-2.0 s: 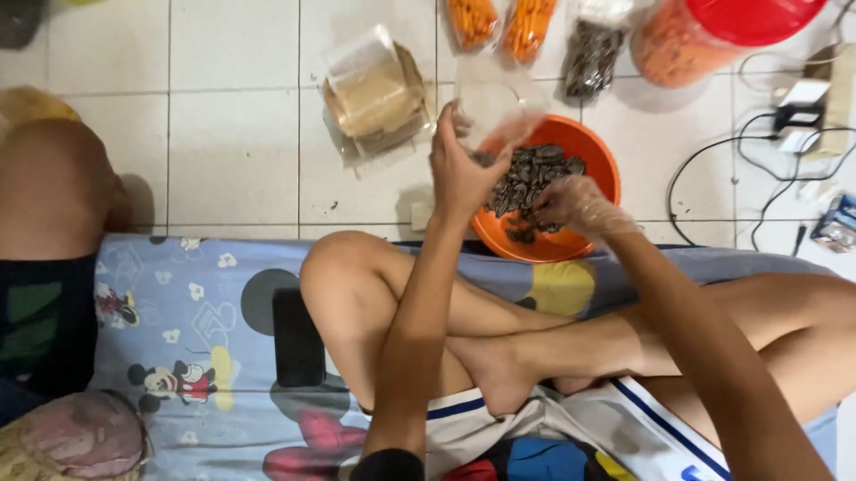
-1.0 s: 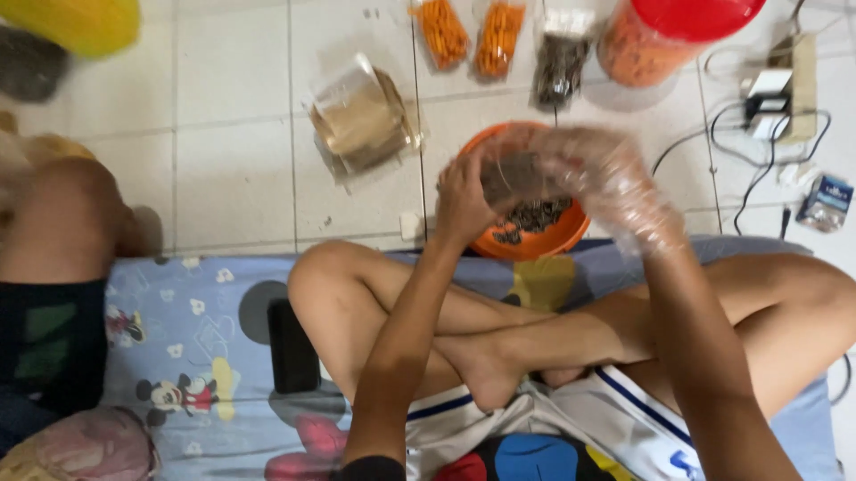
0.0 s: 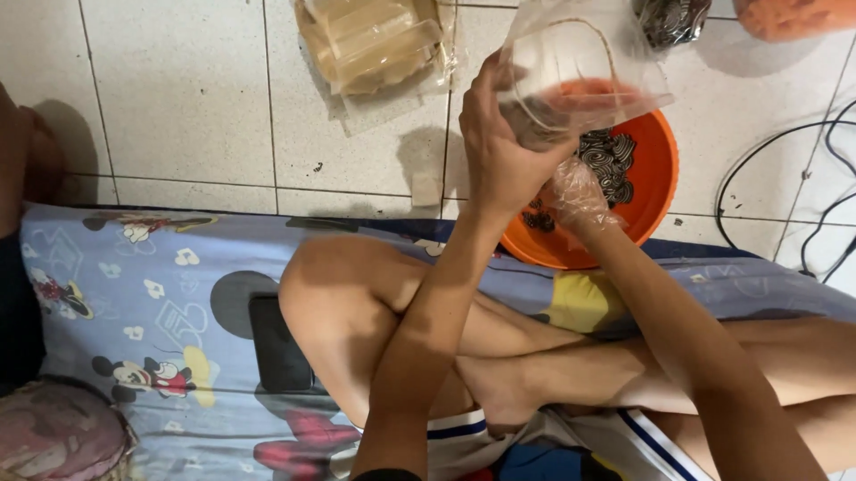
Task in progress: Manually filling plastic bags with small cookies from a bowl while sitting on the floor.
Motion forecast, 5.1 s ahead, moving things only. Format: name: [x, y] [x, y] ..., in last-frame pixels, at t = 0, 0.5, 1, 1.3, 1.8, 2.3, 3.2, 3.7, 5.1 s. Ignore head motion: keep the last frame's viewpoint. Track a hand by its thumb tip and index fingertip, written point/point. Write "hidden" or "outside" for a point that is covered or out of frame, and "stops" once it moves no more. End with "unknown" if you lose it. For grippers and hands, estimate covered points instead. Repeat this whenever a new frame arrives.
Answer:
clear plastic bag: [578, 77] [566, 78] [573, 126] [595, 164] [520, 109] [537, 69] [572, 117] [590, 163] [549, 85]
dark striped cookies: hidden hidden [605, 180] [752, 195] hidden hidden hidden hidden hidden
dark striped cookies: hidden hidden hidden hidden hidden hidden [634, 193] [710, 206] hidden
left hand: [580, 132]/[499, 58] [566, 118]/[490, 62] [559, 166]/[516, 98] [569, 195]/[554, 130] [557, 168]/[460, 104] [552, 126]/[474, 63] [541, 156]/[519, 91] [558, 190]/[545, 127] [560, 134]/[482, 68]
right hand: [533, 181]/[532, 168] [520, 176]/[500, 188] [601, 185]/[586, 183] [717, 200]/[752, 188] [655, 151]/[644, 151] [530, 201]/[517, 172] [638, 208]/[629, 192] [737, 218]/[746, 195] [516, 220]/[508, 218]

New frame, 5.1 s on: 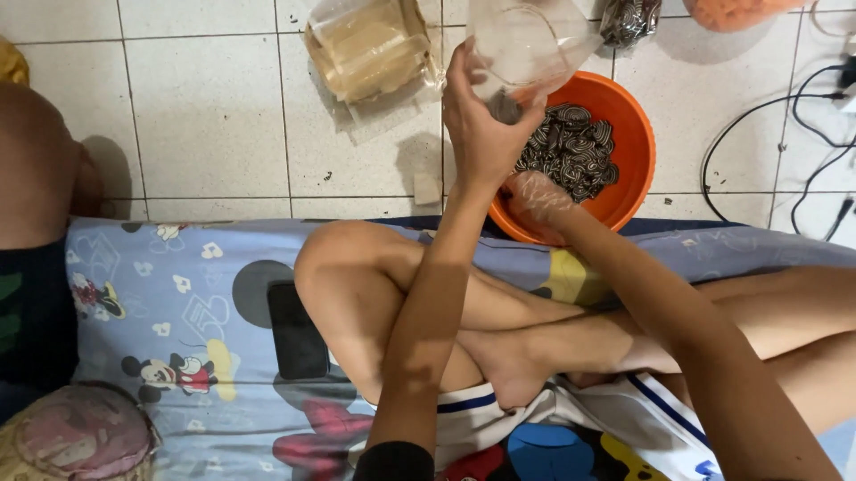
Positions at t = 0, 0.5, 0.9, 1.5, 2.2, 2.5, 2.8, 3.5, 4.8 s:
clear plastic bag: [524, 53] [546, 67] [584, 147] [492, 108] [490, 72] [495, 77] [495, 72] [545, 88] [574, 105]
dark striped cookies: hidden [632, 135] [674, 172] hidden hidden hidden hidden hidden hidden
left hand: [540, 99]/[465, 43] [544, 119]/[487, 55] [592, 189]/[553, 108] [543, 127]/[449, 77] [531, 97]/[440, 64] [530, 101]/[442, 69] [532, 99]/[446, 69] [543, 140]/[488, 77] [588, 142]/[524, 70]
right hand: [515, 201]/[507, 202] [622, 149]/[617, 137] [672, 178]/[649, 146] [609, 150]/[596, 150] [509, 202]/[499, 187] [532, 197]/[518, 203] [521, 212]/[524, 212] [550, 211]/[542, 201] [739, 68]/[748, 41]

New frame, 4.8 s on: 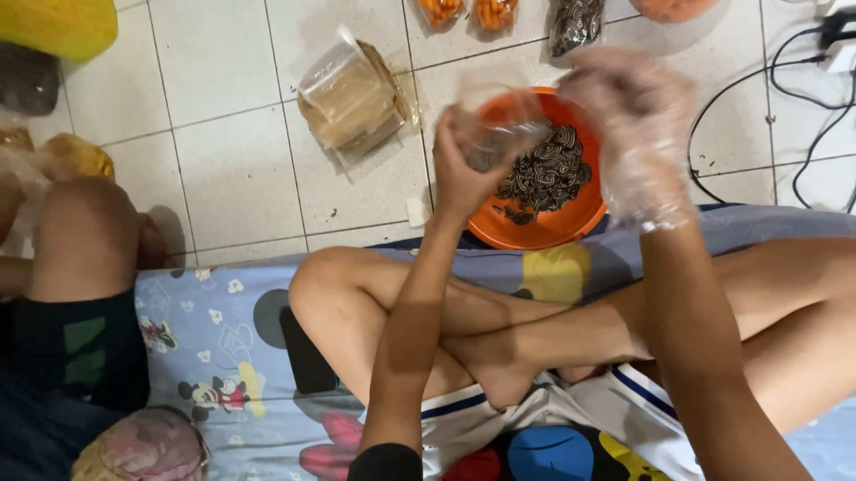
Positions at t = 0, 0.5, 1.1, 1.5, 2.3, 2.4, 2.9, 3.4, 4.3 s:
clear plastic bag: [502, 127] [368, 137] [415, 101] [418, 114] [457, 128] [462, 133] [506, 161] [435, 136] [411, 117]
dark striped cookies: hidden hidden hidden hidden hidden [504, 196] [542, 144] hidden hidden
left hand: [518, 157]/[455, 105] [416, 150]/[339, 147] [437, 121]/[367, 104] [437, 128]/[365, 113] [467, 168]/[406, 131] [471, 169]/[412, 130] [493, 199]/[465, 146] [471, 157]/[421, 135] [438, 126]/[364, 113]
right hand: [567, 84]/[564, 64] [524, 174]/[529, 196] [522, 206]/[515, 190] [515, 199]/[515, 207] [494, 228]/[487, 224] [499, 210]/[495, 205] [529, 160]/[527, 134] [567, 117]/[550, 110] [494, 228]/[521, 225]

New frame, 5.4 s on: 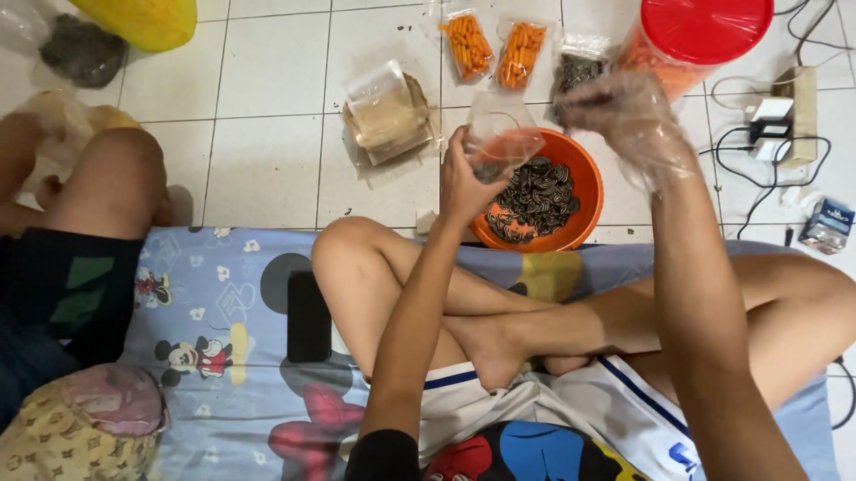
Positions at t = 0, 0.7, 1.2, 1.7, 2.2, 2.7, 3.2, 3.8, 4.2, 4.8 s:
clear plastic bag: [500, 138] [504, 137] [524, 154] [526, 162] [517, 163] [451, 98] [495, 92] [502, 100] [501, 125] [529, 147]
dark striped cookies: hidden hidden hidden hidden hidden hidden hidden hidden [535, 185] [558, 117]
left hand: [511, 177]/[469, 129] [539, 187]/[492, 118] [508, 191]/[474, 99] [526, 210]/[492, 112] [541, 216]/[514, 129] [493, 138]/[456, 110] [504, 137]/[472, 98] [509, 152]/[477, 109] [503, 184]/[478, 137] [519, 207]/[502, 155]
right hand: [552, 116]/[550, 105] [510, 119]/[504, 115] [576, 150]/[572, 143] [605, 180]/[599, 163] [580, 153]/[570, 124] [568, 187]/[556, 158] [514, 239]/[482, 214] [513, 235]/[507, 241] [526, 205]/[521, 197] [546, 129]/[539, 128]

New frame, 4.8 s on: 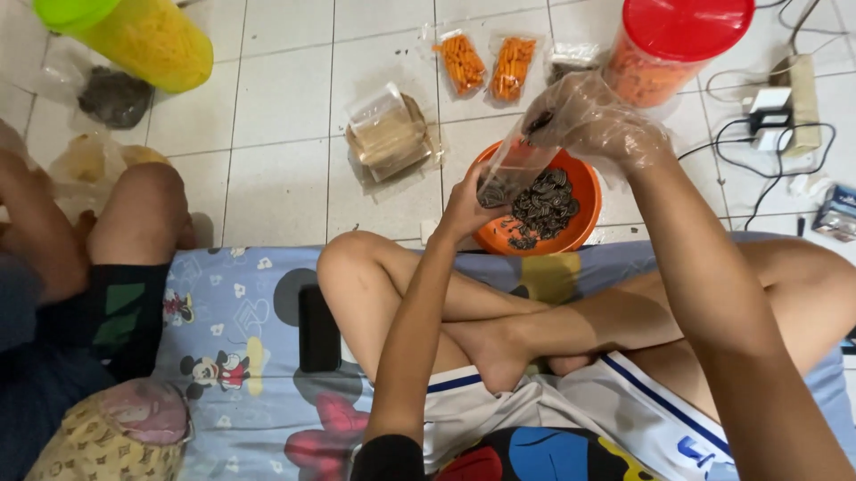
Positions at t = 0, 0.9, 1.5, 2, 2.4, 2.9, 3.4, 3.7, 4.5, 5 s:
clear plastic bag: [522, 154] [532, 146] [438, 128] [472, 112] [496, 108] [537, 160] [523, 133] [462, 111] [489, 96] [534, 125]
dark striped cookies: hidden hidden hidden hidden [554, 138] [550, 113] hidden hidden hidden hidden
left hand: [515, 212]/[496, 163] [522, 188]/[511, 144] [471, 136]/[439, 132] [479, 151]/[447, 122] [496, 162]/[470, 122] [519, 199]/[519, 155] [521, 177]/[504, 133] [486, 142]/[451, 114] [481, 149]/[453, 116] [508, 174]/[497, 131]
right hand: [529, 135]/[522, 135] [560, 86]/[558, 89] [506, 192]/[506, 198] [479, 203]/[478, 207] [555, 141]/[552, 141] [551, 114]/[548, 116] [593, 80]/[596, 84] [529, 170]/[531, 171] [492, 201]/[497, 209] [584, 74]/[592, 80]

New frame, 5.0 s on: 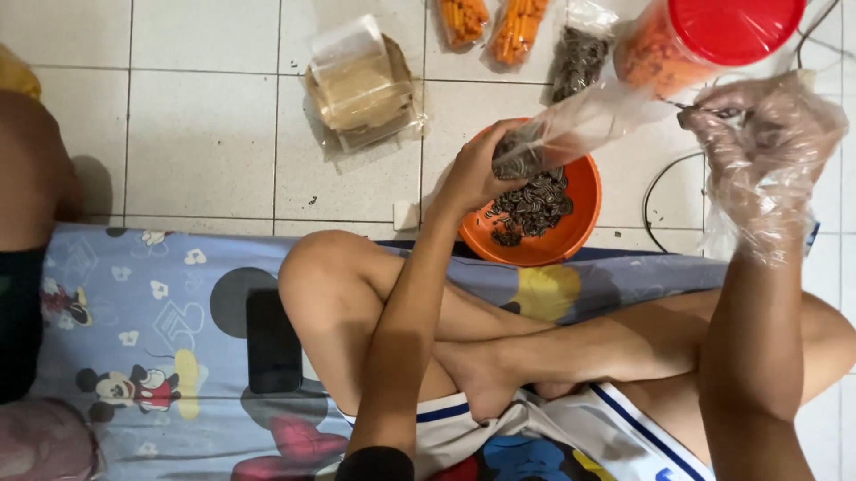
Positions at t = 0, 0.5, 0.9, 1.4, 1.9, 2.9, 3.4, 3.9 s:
clear plastic bag: [572, 131] [574, 157] [533, 93] [496, 75] [527, 70] [554, 118] [552, 112] [558, 122]
dark striped cookie: hidden hidden hidden hidden [556, 143] [626, 121] [604, 151] [707, 82]
left hand: [529, 184]/[524, 129] [538, 203]/[542, 148] [523, 162]/[500, 110] [499, 143]/[464, 97] [513, 161]/[487, 103] [531, 180]/[525, 128] [525, 173]/[514, 114] [523, 186]/[515, 125]
right hand: [685, 101]/[691, 111] [674, 115]/[676, 117] [591, 133]/[593, 136] [473, 179]/[480, 172] [550, 154]/[548, 144] [642, 119]/[642, 112] [603, 159]/[610, 151] [695, 87]/[694, 92]

